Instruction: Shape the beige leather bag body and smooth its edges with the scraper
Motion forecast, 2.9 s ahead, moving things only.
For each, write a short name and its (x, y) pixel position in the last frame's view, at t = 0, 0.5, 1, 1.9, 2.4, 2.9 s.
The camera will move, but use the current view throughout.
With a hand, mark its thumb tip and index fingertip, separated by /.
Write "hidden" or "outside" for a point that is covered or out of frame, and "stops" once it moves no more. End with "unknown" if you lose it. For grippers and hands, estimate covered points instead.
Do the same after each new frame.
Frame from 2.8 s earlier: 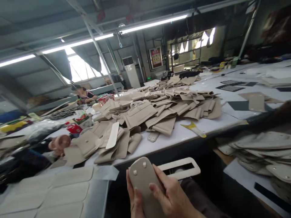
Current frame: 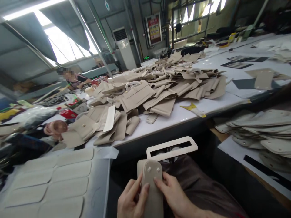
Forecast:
beige leather bag with studded base: (151, 189) (141, 182) (141, 193) hidden hidden hidden
left hand: (147, 185)/(144, 173) (135, 174)/(137, 174) (127, 171)/(134, 171) unknown
right hand: (153, 176)/(151, 179) (143, 164)/(143, 172) (135, 169)/(137, 170) outside (185, 134)/(181, 138) (171, 98)/(168, 97)

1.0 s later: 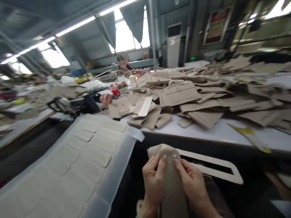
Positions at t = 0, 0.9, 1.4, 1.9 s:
right hand: (172, 160)/(167, 161) (149, 207)/(144, 201) (235, 156)/(227, 158) (223, 109)/(218, 107)

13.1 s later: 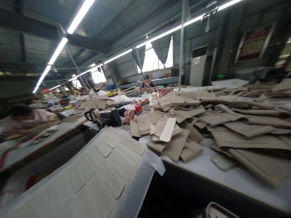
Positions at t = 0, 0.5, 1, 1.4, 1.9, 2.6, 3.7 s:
beige leather bag body with white base panel: (165, 130) (165, 130) (184, 131) (255, 172) (288, 214) outside outside

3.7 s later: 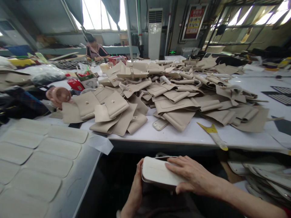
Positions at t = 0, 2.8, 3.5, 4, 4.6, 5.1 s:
beige leather bag body with white base panel: (166, 173) (175, 175) (174, 173) (172, 171) (177, 172) (172, 170)
left hand: (137, 164)/(144, 158) (137, 165)/(153, 164) (139, 165)/(153, 165) (141, 164)/(152, 163) (145, 162)/(153, 162) (144, 167)/(152, 164)
right hand: (175, 193)/(165, 166) (161, 183)/(148, 163) (165, 186)/(151, 173) (160, 186)/(152, 170) (158, 184)/(152, 168) (157, 181)/(148, 170)

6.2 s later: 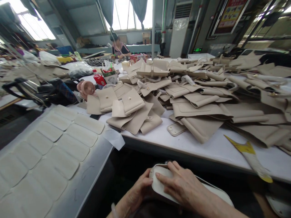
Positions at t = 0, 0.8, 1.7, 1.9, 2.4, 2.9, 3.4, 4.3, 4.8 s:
beige leather bag body with white base panel: (190, 189) (192, 193) (194, 195) (194, 196) (193, 196) (191, 192) (192, 194) (192, 190) (194, 192)
left hand: (153, 182)/(160, 170) (155, 176)/(150, 176) (157, 176)/(151, 177) (155, 173)/(151, 176) (151, 173)/(150, 180) (151, 172)/(151, 178) (153, 172)/(152, 178) (151, 168)/(152, 171) (156, 176)/(155, 179)
right hand: (166, 187)/(157, 176) (166, 189)/(157, 177) (166, 185)/(159, 178) (166, 188)/(157, 179) (166, 195)/(154, 186) (163, 191)/(154, 185) (160, 187)/(155, 179) (158, 183)/(155, 173) (160, 183)/(158, 173)

